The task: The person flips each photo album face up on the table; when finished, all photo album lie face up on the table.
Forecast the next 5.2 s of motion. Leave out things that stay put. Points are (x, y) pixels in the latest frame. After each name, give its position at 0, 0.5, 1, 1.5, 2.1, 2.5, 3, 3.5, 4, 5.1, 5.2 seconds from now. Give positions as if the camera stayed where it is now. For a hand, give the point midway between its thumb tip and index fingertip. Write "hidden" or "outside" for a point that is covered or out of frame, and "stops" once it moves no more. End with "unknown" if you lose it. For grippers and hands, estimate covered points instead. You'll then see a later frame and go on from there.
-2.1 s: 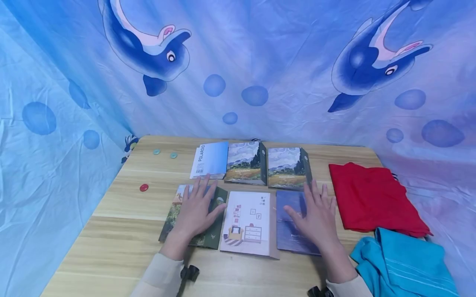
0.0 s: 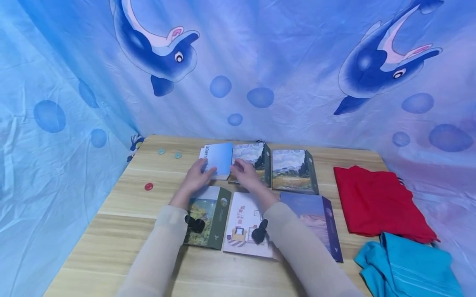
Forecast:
blue and white Polaroid photo album: (216, 160) (216, 157) (221, 153) (227, 155) (217, 157) (213, 160) (214, 163) stops
left hand: (205, 162) (208, 164) (210, 157) (215, 157) (202, 153) (195, 159) (199, 158) (217, 159) (237, 164) (251, 172) (250, 173)
right hand: (228, 162) (221, 161) (226, 157) (226, 157) (216, 162) (211, 169) (223, 166) (251, 157) (268, 159) (268, 167) (266, 168)

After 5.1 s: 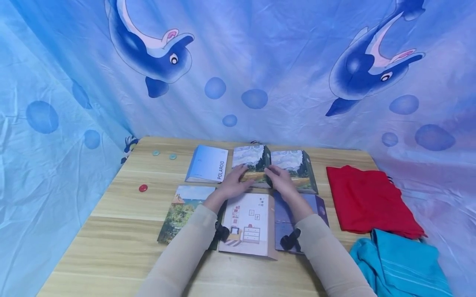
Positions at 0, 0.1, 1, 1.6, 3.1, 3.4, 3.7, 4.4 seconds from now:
wheat field painting photo album: (251, 166) (249, 166) (256, 161) (261, 162) (250, 168) stops
left hand: (246, 172) (245, 173) (247, 172) (251, 163) (239, 163) (248, 162) (263, 164) (285, 174)
right hand: (263, 167) (261, 168) (267, 162) (264, 157) (259, 164) (273, 158) (290, 155) (307, 168)

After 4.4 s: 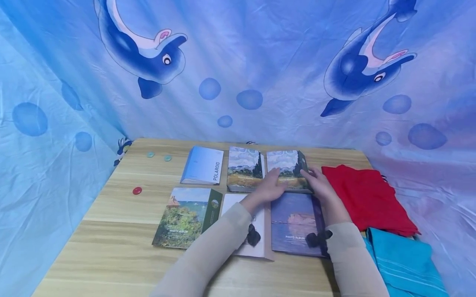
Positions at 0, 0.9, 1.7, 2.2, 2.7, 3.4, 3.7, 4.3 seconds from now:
wheat field painting photo album: (288, 171) (300, 165) (291, 162) (291, 165) (292, 170) stops
left hand: (281, 174) (291, 167) (289, 161) (282, 161) (277, 168) (266, 167) (250, 171) (216, 184)
right hand: (302, 169) (312, 160) (300, 164) (302, 172) (305, 174) (297, 169) (287, 174) (259, 174)

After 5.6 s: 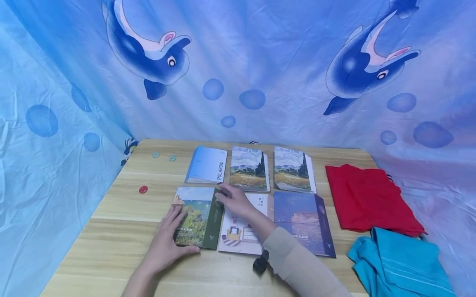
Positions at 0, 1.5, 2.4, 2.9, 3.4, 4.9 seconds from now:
left hand: (187, 230) (182, 221) (170, 211) (176, 204) (219, 212) (246, 237)
right hand: (212, 189) (206, 180) (202, 196) (216, 185) (247, 178) (268, 189)

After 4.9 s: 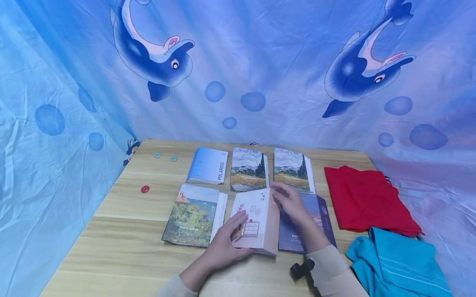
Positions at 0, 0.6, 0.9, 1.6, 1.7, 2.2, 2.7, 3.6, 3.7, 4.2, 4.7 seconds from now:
pale pink cartoon photo album: (254, 220) (262, 211) (252, 210) (251, 215) (253, 217) (249, 217) stops
left hand: (247, 235) (251, 227) (244, 224) (230, 219) (229, 219) (227, 213) (237, 203) (296, 226) (300, 231) (295, 237) (295, 236)
right hand: (268, 189) (267, 180) (260, 182) (255, 195) (256, 196) (253, 200) (271, 187) (312, 196) (313, 198) (316, 200) (330, 193)

